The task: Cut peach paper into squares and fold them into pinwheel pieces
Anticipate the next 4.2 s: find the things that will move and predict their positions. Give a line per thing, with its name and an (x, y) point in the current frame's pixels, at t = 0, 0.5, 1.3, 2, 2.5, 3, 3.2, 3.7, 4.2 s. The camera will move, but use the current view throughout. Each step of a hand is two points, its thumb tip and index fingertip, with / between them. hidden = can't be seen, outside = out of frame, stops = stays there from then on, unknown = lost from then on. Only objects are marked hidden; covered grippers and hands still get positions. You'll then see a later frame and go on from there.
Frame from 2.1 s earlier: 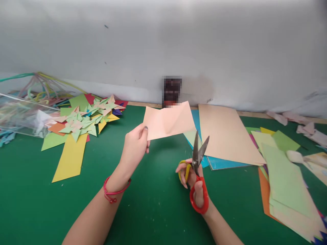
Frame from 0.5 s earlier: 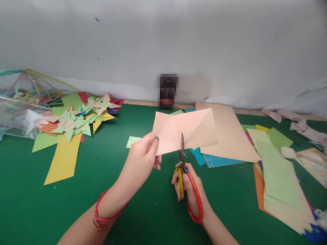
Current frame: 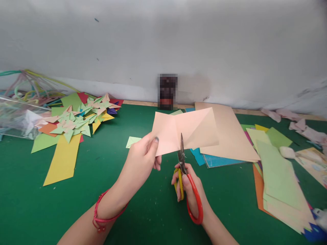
left hand: (160, 141)/(160, 153) (161, 141)/(161, 153) (160, 141)/(160, 154) (160, 141)/(160, 153) (159, 140)/(160, 152) (160, 141)/(160, 153) (159, 142)/(161, 153) (156, 139)/(154, 151) (156, 141)/(149, 155)

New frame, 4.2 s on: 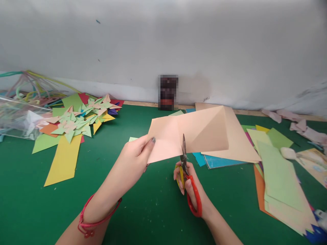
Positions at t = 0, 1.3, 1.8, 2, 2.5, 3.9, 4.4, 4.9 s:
creased peach paper strip: (186, 134) (190, 145) (190, 145) (188, 144) (181, 145) stops
left hand: (156, 141)/(150, 156) (162, 151)/(155, 166) (162, 150)/(155, 166) (162, 150)/(156, 166) (163, 150)/(157, 166) (164, 148)/(157, 163) stops
right hand: (187, 178)/(177, 165) (185, 175)/(178, 171) (190, 175)/(176, 171) (192, 171)/(174, 171) (193, 171)/(174, 172) (186, 172)/(176, 167) (184, 173)/(176, 168) (185, 173)/(178, 171)

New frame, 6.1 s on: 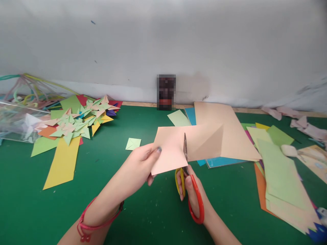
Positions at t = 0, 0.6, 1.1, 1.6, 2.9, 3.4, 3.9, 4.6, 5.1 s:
red and yellow scissors: (186, 173) (187, 173) (188, 173) (188, 173) hidden (196, 183) (197, 186) (191, 177) (188, 174)
creased peach paper strip: (182, 147) (182, 149) (182, 149) (181, 149) (176, 160) (177, 162) (178, 164) (176, 158) (174, 159)
left hand: (163, 150)/(157, 167) (165, 151)/(159, 167) (165, 151)/(159, 166) (165, 151)/(159, 167) (167, 154)/(175, 156) (167, 154)/(177, 158) (169, 156)/(177, 168) (165, 154)/(176, 152) (164, 156)/(177, 152)

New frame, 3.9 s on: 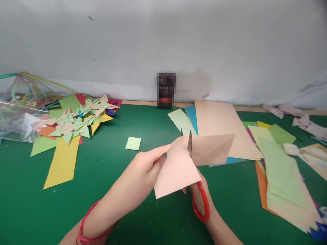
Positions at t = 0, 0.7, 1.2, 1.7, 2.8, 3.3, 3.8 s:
red and yellow scissors: (198, 185) (191, 176) (188, 173) (195, 176) hidden (200, 187) (200, 188)
creased peach paper strip: (179, 164) (177, 158) (174, 159) (174, 166) (177, 167) stops
left hand: (169, 156)/(177, 168) (166, 154)/(177, 151) (164, 155)/(177, 152) (166, 155)/(171, 167) (168, 158)/(166, 174) stops
right hand: (189, 163)/(183, 176) (186, 171)/(179, 184) (180, 172)/(178, 163) (181, 175)/(179, 164) unknown

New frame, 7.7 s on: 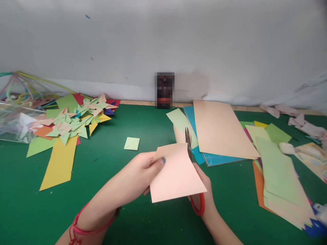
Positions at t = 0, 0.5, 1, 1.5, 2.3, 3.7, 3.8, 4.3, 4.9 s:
red and yellow scissors: (191, 155) (204, 149) (206, 158) (199, 159) (205, 158) (199, 162) (198, 162) (216, 166) (218, 165)
creased peach paper strip: (175, 173) (175, 173) (173, 168) (177, 159) (177, 154) (182, 168) (181, 169) (182, 163) (182, 156)
left hand: (166, 160)/(168, 174) (166, 160)/(169, 171) (165, 156)/(170, 155) (170, 151)/(170, 153) (166, 160)/(162, 155) (163, 168)/(163, 166) (160, 166)/(163, 168) (164, 174)/(160, 150) (165, 165)/(163, 172)
right hand: (185, 169)/(183, 166) (198, 157)/(208, 148) (195, 159)/(196, 153) (187, 164)/(187, 158) (193, 160)/(194, 152) (186, 172)/(185, 168) (186, 173)/(185, 165) (201, 161)/(204, 159) (201, 161)/(204, 164)

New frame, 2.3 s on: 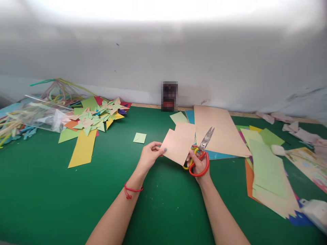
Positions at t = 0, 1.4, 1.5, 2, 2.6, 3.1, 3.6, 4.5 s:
red and yellow scissors: (200, 150) (195, 153) (195, 153) (209, 156) (211, 156) (212, 157) (212, 157) (216, 157)
creased peach paper strip: (177, 146) (180, 156) (179, 157) (180, 153) (181, 148) (179, 146) (180, 147) (183, 144)
left hand: (168, 149)/(165, 147) (165, 152)/(165, 153) (163, 151)/(165, 155) (166, 159)/(163, 142) (167, 153)/(165, 160) (162, 149)/(163, 152) (165, 156)/(163, 157) (168, 147)/(165, 155)
right hand: (190, 151)/(192, 147) (184, 161)/(183, 159) (184, 161)/(184, 156) (196, 152)/(200, 152) (197, 153)/(200, 156) (199, 152)/(206, 148) (199, 153)/(205, 147) (203, 152)/(209, 150)

